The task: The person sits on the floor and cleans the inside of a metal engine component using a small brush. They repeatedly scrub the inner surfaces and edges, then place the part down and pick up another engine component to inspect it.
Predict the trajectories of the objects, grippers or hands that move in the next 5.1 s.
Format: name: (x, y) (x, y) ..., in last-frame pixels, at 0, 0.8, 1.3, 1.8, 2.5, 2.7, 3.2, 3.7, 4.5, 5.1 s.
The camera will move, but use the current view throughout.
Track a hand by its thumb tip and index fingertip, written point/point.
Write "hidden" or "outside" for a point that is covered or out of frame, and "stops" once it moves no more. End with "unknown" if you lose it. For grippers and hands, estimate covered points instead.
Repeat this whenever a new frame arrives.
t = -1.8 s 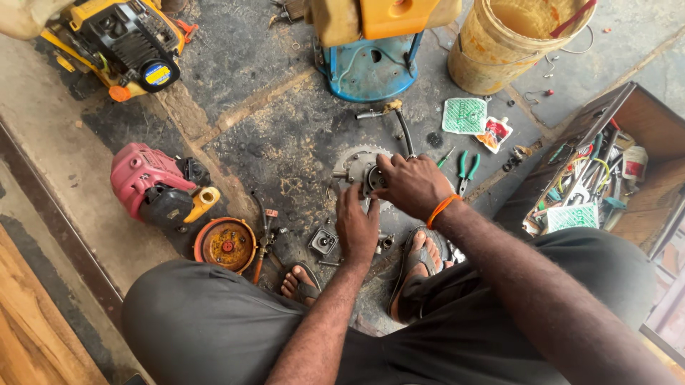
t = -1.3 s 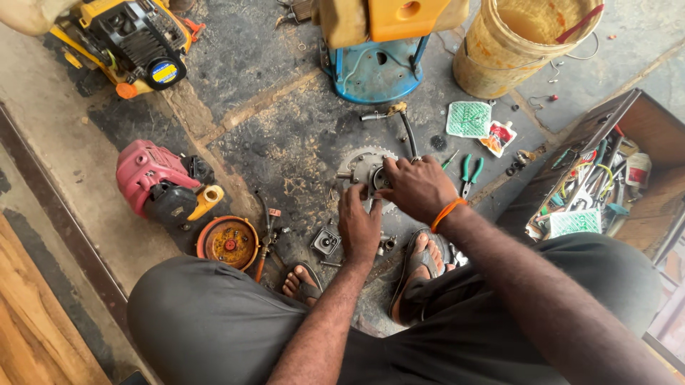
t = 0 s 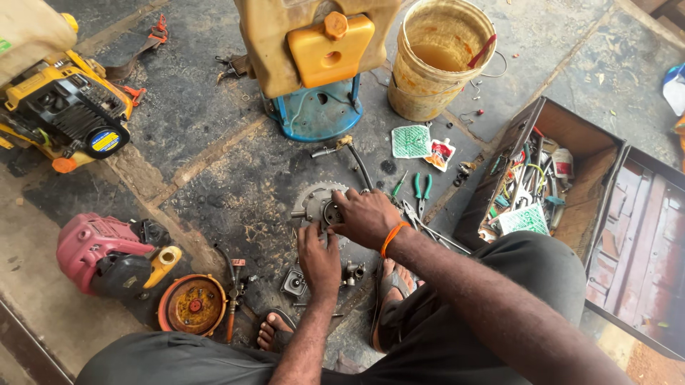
grey metal engine housing: (325, 211) (330, 210) (330, 209) (330, 210) (333, 212) (333, 212) (333, 212) (333, 212) (333, 212) (343, 204)
left hand: (334, 231)/(318, 224) (336, 232)/(322, 224) (341, 235)/(322, 225) (338, 233)/(323, 222) (310, 225)/(302, 221) (295, 215)/(289, 204) (214, 243)/(202, 234) unknown
right hand: (327, 234)/(341, 195) (334, 238)/(340, 190) (334, 239)/(339, 190) (338, 233)/(343, 197) (437, 171)/(427, 133) (552, 216)/(499, 196) (393, 329)/(390, 322) (426, 286)/(432, 280) (496, 238)/(490, 239) (432, 197)/(422, 195)

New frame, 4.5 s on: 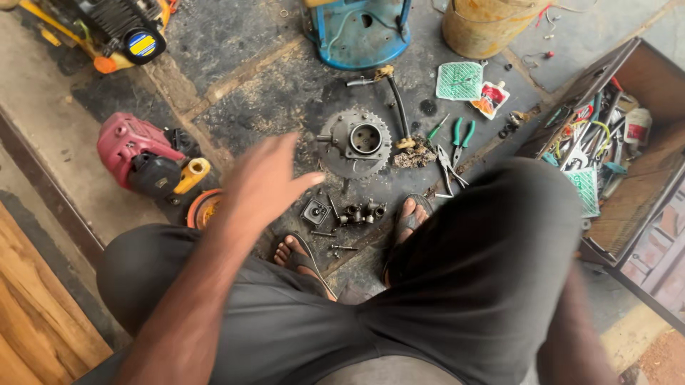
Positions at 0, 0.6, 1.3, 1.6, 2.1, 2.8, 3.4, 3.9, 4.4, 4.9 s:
grey metal engine housing: (359, 139) (371, 139) (379, 141) (376, 141) (376, 141) (381, 139) (377, 146) stops
small steel wrench: hidden hidden hidden hidden (374, 169) hidden hidden hidden (373, 173) (394, 162)
left hand: (318, 177)/(291, 135) (366, 167)/(352, 102) (375, 170)/(360, 108) (378, 172)/(357, 106) (361, 159)/(353, 105) (385, 169)/(354, 109) (379, 176)/(352, 112) (376, 175)/(352, 118) (368, 165)/(349, 110) (377, 174)/(350, 112)
right hand: (531, 200)/(525, 201) (469, 138)/(458, 136) (403, 149)/(403, 151) (396, 159)/(397, 167) (380, 159)/(370, 166) (397, 150)/(405, 161) (396, 160)/(400, 171) (394, 164)/(392, 178) (380, 164)/(368, 169) (393, 158)/(392, 172)

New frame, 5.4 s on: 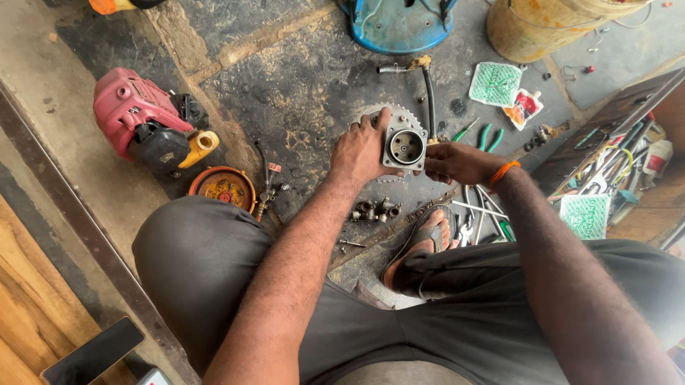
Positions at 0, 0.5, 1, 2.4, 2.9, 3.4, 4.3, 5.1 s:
grey metal engine housing: (402, 147) (402, 149) (400, 152) (396, 139) (396, 140) (393, 146) stops
left hand: (399, 177)/(379, 105) (398, 181)/(380, 107) (397, 176)/(376, 113) (396, 170)/(368, 102) (395, 171)/(369, 104) (397, 178)/(368, 110) (396, 168)/(360, 108) (382, 186)/(373, 108)
right hand: (421, 162)/(420, 172) (423, 164)/(431, 174) (417, 170)/(418, 180) (418, 169)/(415, 173) (416, 161)/(415, 157) (413, 174)/(417, 166) (422, 165)/(422, 153) (413, 163)/(409, 160)

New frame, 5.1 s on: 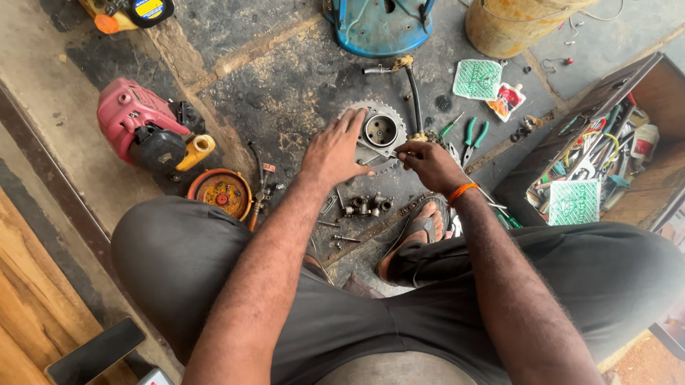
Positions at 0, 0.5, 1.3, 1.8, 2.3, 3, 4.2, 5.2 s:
left hand: (372, 179)/(359, 104) (371, 179)/(363, 110) (382, 167)/(357, 123) (384, 171)/(361, 119) (385, 172)/(363, 113) (386, 169)/(361, 112) (385, 169)/(360, 113) (381, 167)/(353, 116)
right hand: (401, 156)/(398, 154) (398, 157)/(400, 162) (397, 162)/(390, 168) (413, 153)/(413, 168) (409, 151)/(410, 165) (404, 149)/(406, 161) (407, 146)/(411, 165) (401, 151)/(399, 169)

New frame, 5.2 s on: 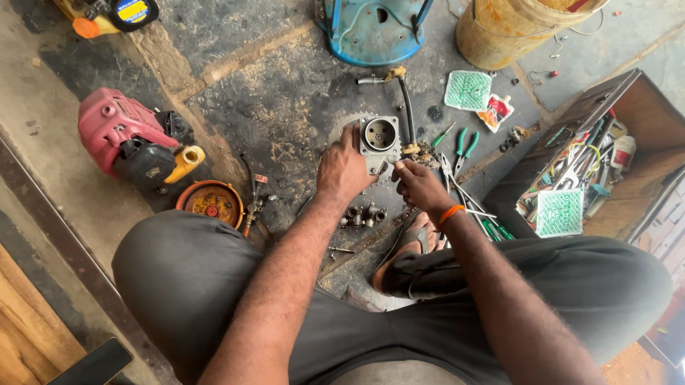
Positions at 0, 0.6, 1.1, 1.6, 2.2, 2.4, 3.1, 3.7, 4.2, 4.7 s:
small steel wrench: (396, 164) (402, 157) (404, 169) (398, 171) (391, 172) (386, 168) stops
right hand: (396, 163)/(393, 181) (403, 155)/(406, 174) (401, 166)/(398, 170) (392, 165)/(394, 172) (392, 175)/(392, 177) (389, 171)/(391, 173) (387, 173)/(386, 190) (384, 179)/(381, 190) (390, 172)/(391, 187) (385, 173)/(393, 194)

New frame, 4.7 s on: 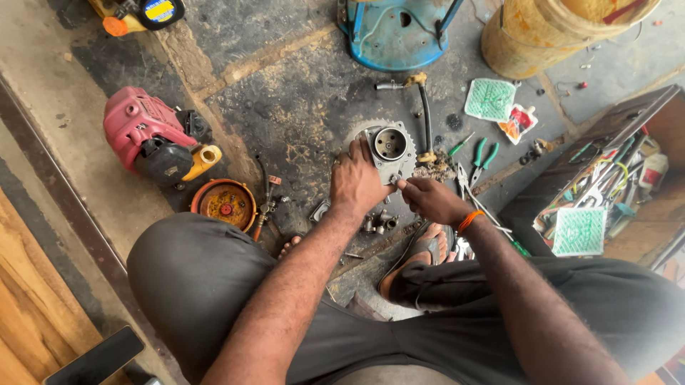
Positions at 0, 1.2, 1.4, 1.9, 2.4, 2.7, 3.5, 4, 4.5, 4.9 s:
grey metal engine housing: (389, 152) (375, 144) (378, 148) (382, 149) (382, 153) (382, 155) (379, 146) stops
small steel wrench: (398, 182) (410, 171) (411, 171) (410, 166) (409, 166) (409, 170) (416, 168) (401, 178) stops
left hand: (396, 186)/(359, 133) (395, 185)/(348, 142) (393, 194)/(353, 125) (393, 200)/(363, 121) (392, 202)/(367, 132) (393, 204)/(366, 136) (394, 194)/(363, 132) (390, 187)/(357, 140) (390, 191)/(361, 135) (387, 192)/(361, 133)
right hand: (398, 182)/(405, 203) (411, 178)/(417, 170) (412, 177)/(418, 168) (410, 172)/(413, 164) (412, 176)/(411, 159) (410, 177)/(409, 161) (419, 170)/(419, 152) (403, 184)/(408, 175) stops

